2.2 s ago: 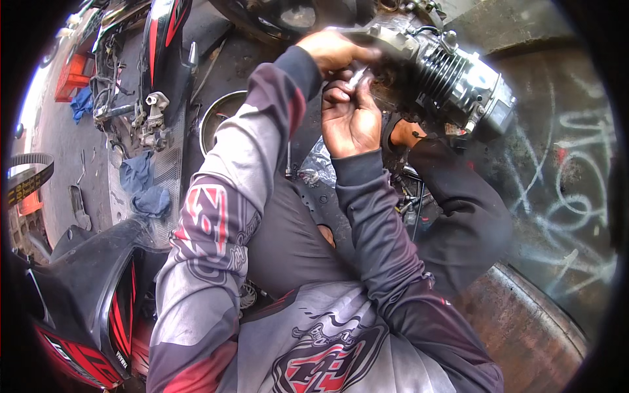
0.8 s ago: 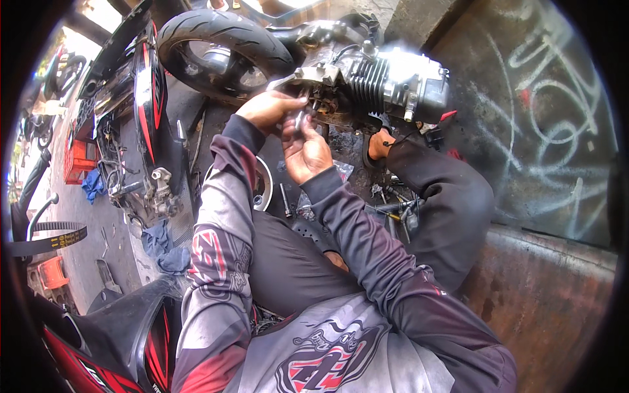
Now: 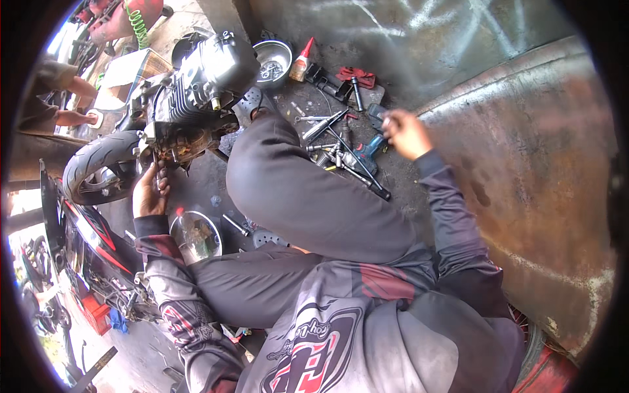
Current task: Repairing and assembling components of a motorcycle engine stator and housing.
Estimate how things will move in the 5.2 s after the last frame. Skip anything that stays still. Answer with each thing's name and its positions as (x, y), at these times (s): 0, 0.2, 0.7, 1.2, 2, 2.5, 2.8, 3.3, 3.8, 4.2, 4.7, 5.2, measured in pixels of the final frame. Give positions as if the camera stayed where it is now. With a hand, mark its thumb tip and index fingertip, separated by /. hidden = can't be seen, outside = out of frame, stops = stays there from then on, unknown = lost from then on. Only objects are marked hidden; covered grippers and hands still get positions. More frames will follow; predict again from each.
cordless impact wrench: (370, 147) (370, 147) (387, 138) (413, 124) (204, 211) (196, 211) (198, 212) (205, 207) (205, 208) (206, 209) (204, 210) (221, 207)
steel socket with screwdriver bit: (157, 175) (156, 177) (163, 175) (171, 163) (170, 170) (172, 164) (174, 164) (179, 159) (179, 159) (182, 160) (176, 171) (190, 165)
left hand: (153, 163)/(161, 162) (150, 168)/(158, 164) (155, 165)/(164, 161) (161, 152)/(170, 151) (163, 152)/(172, 152) (135, 168)/(126, 152) (153, 164)/(141, 147) (144, 170)/(136, 150) (144, 169)/(135, 150) (144, 171)/(135, 151) (158, 157)/(169, 156) (172, 155)/(184, 152)
right hand: (386, 123)/(383, 114) (362, 150)/(356, 138) (367, 166)/(352, 148) (402, 139)/(414, 113) (208, 225)/(199, 205) (190, 220)/(189, 198) (189, 218)/(187, 206) (195, 217)/(192, 193) (192, 214)/(192, 192) (197, 210)/(195, 202) (203, 203)/(200, 192) (226, 200)/(217, 186)

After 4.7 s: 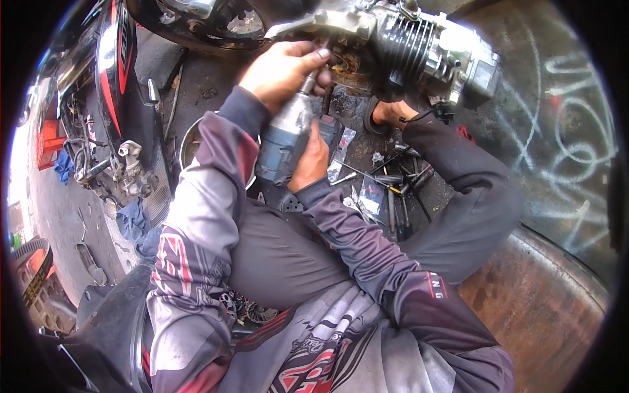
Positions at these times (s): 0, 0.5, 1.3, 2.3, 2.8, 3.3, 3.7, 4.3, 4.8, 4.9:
cordless impact wrench: (286, 140) (310, 155) (313, 152) (311, 147) (315, 164) (445, 212) (560, 310) (554, 307) (554, 295) (555, 289)
steel socket with screwdriver bit: (311, 80) (334, 92) (338, 87) (340, 81) (337, 96) (506, 141) hidden (593, 283) (593, 265) (593, 261)
left hand: (328, 52)/(332, 63) (344, 69)/(354, 80) (345, 64)/(358, 73) (348, 57)/(360, 72) (335, 54)/(338, 65) (331, 28)/(331, 26) (318, 26)/(321, 28) (322, 31)/(320, 27) (309, 34)/(311, 31) (318, 33)/(317, 30)
right hand: (294, 133)/(301, 119) (322, 154)/(325, 132) (325, 149)/(323, 131) (323, 133)/(309, 129) (319, 152)/(320, 141) (405, 179)/(432, 168) (559, 266)/(576, 259) (553, 273)/(566, 274) (551, 263)/(564, 261) (550, 262)/(563, 261)

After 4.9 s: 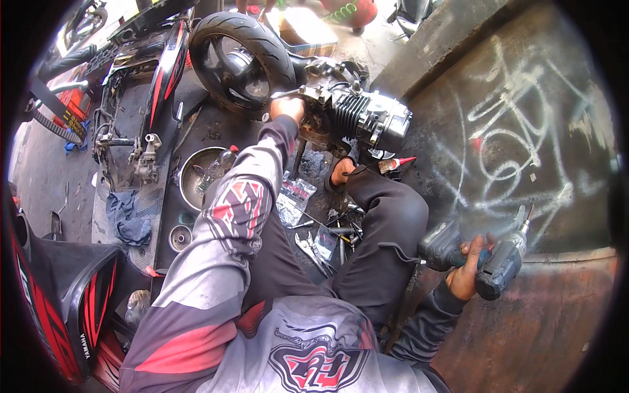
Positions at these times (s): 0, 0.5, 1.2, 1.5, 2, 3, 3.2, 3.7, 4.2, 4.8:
cordless impact wrench: (498, 264) (499, 267) (499, 265) (499, 265) (499, 262) (473, 259) (422, 259) (378, 266) (367, 270) (362, 272)
steel socket with screwdriver bit: (527, 223) (527, 227) (526, 226) (526, 226) (524, 222) (482, 230) (431, 230) (398, 261) (388, 265) (385, 267)
left hand: (306, 104)/(306, 102) (307, 102)/(307, 101) (308, 104)/(306, 100) (303, 105)/(302, 105) (304, 100)/(303, 98) (303, 98)/(300, 96) (292, 99)/(292, 97) (290, 92)/(288, 93) (284, 96)/(283, 93) (283, 99)/(281, 94)
right hand: (481, 241)/(496, 239) (481, 239)/(494, 238) (479, 239)/(493, 237) (481, 239)/(496, 238) (482, 237)/(498, 237) (450, 247)/(456, 245) (404, 259)/(410, 262) (369, 276)/(386, 276) (358, 280)/(377, 279) (355, 280)/(374, 279)

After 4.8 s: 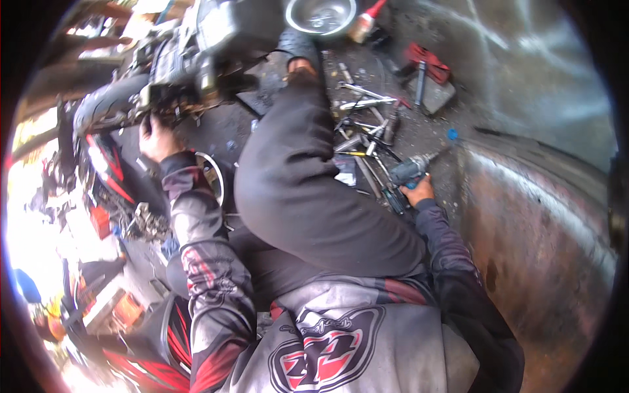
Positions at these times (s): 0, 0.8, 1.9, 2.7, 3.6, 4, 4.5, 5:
dark-handled pliers: hidden hidden hidden hidden (255, 204) (224, 211) (198, 137) (186, 120)
left hand: (154, 114)/(152, 108) (164, 108)/(159, 108) (162, 98)/(163, 97) (233, 294)/(200, 275) (264, 210)/(250, 208) (234, 209)/(224, 211) (196, 137)/(197, 127) (177, 122)/(185, 110)
right hand: (402, 187)/(429, 173) (407, 186)/(431, 170) (440, 134)/(453, 109) (388, 99)/(404, 66) (304, 181)/(301, 156) (256, 180)/(255, 161) (202, 159)/(216, 149) (194, 140)/(207, 133)

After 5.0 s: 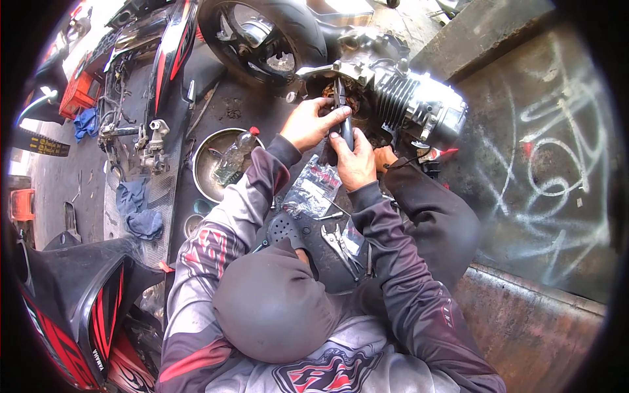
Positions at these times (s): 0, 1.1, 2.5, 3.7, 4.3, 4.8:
dark-handled pliers: (343, 116) (339, 130) (298, 103) hidden hidden hidden
left hand: (348, 112)/(339, 107) (332, 126)/(321, 114) (302, 93)/(291, 80) (279, 269)/(284, 248) (221, 249)/(221, 250) (227, 254)/(227, 255)
right hand: (334, 135)/(339, 140) (331, 148)/(333, 155) (285, 126)/(291, 137) (358, 223)/(363, 214) (276, 222)/(275, 219) (234, 243)/(232, 243)

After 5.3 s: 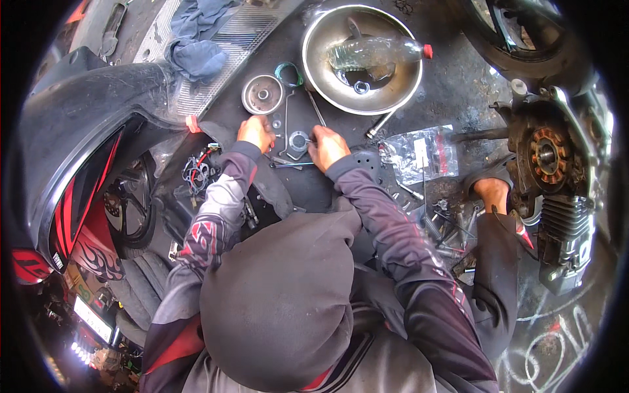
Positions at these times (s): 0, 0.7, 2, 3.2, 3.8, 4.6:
small metal screw: hidden (288, 111) (424, 147) (416, 119) (397, 159) hidden
small metal fastener: hidden (382, 85) (537, 176) (456, 136) (421, 160) (391, 148)
left hand: (272, 135)/(270, 132) (286, 112)/(285, 106) (445, 125)/(444, 147) (406, 134)/(414, 125) (396, 165)/(399, 154) (295, 136)/(294, 120)
right hand: (311, 144)/(316, 137) (384, 85)/(383, 81) (532, 184)/(532, 180) (453, 138)/(457, 138) (421, 157)/(420, 159) (387, 147)/(388, 144)

